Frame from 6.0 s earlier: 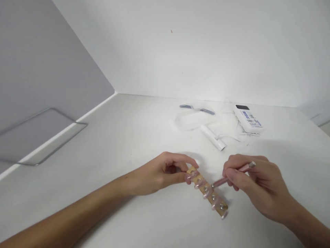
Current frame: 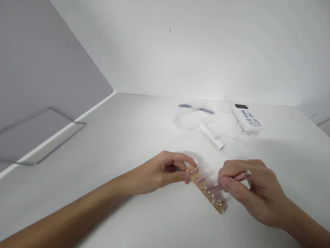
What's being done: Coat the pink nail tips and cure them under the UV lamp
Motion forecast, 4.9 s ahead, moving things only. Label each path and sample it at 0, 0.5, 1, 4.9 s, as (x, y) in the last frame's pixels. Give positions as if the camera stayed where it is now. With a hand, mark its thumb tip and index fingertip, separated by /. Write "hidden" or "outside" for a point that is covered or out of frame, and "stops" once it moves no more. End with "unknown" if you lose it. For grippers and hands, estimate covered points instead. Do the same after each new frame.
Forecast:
right hand: (225, 177)/(227, 196) (221, 179)/(225, 196) (229, 171)/(235, 191) (227, 174)/(230, 192)

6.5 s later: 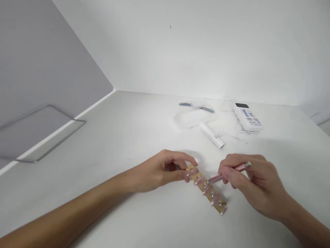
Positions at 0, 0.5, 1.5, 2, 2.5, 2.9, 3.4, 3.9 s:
pink magnetic nail pen: (229, 174) (228, 176) (232, 174) (231, 176) (229, 178) (238, 171) (230, 175) (229, 177)
left hand: (190, 173)/(198, 169) (192, 172)/(199, 168) (190, 174)/(197, 169) (190, 173)/(198, 168) (191, 171)/(199, 167) (183, 174)/(191, 170) (189, 171)/(196, 167) (191, 170)/(197, 166)
right hand: (227, 169)/(228, 186) (224, 171)/(224, 188) (229, 169)/(236, 188) (227, 172)/(234, 189) (223, 174)/(228, 192) (234, 164)/(232, 179) (226, 170)/(228, 187) (223, 172)/(226, 189)

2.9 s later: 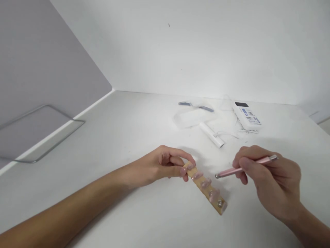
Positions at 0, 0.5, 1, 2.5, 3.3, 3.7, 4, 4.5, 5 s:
gold nail stand with pink nail tips: (205, 187) (210, 183) (211, 182) (210, 187) (209, 184) stops
pink magnetic nail pen: (246, 167) (237, 171) (237, 173) (241, 172) stops
left hand: (188, 171)/(195, 167) (194, 168)/(200, 164) (196, 167)/(202, 163) (195, 170)/(202, 167) (192, 170)/(201, 166) stops
right hand: (241, 160)/(240, 175) (233, 166)/(236, 184) (230, 169)/(233, 185) (236, 165)/(248, 184) (237, 168)/(250, 185) (236, 167)/(246, 184) stops

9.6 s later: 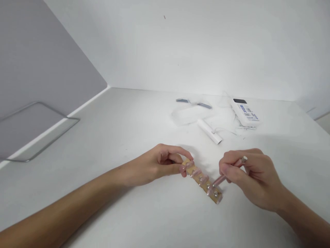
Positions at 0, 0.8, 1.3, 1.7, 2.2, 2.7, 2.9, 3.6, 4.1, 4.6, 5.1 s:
pink magnetic nail pen: (230, 172) (228, 174) (232, 172) (232, 173) (228, 175) (230, 176) (229, 177) (227, 176) (228, 176) (227, 178) (230, 169)
right hand: (226, 166)/(231, 184) (225, 167)/(231, 187) (227, 166)/(234, 186) (227, 167)/(233, 185) (224, 168)/(229, 187) (225, 171)/(231, 192) (225, 172)/(231, 193) (221, 170)/(225, 191) (221, 170)/(226, 191) (220, 174)/(223, 195) (227, 163)/(235, 181)

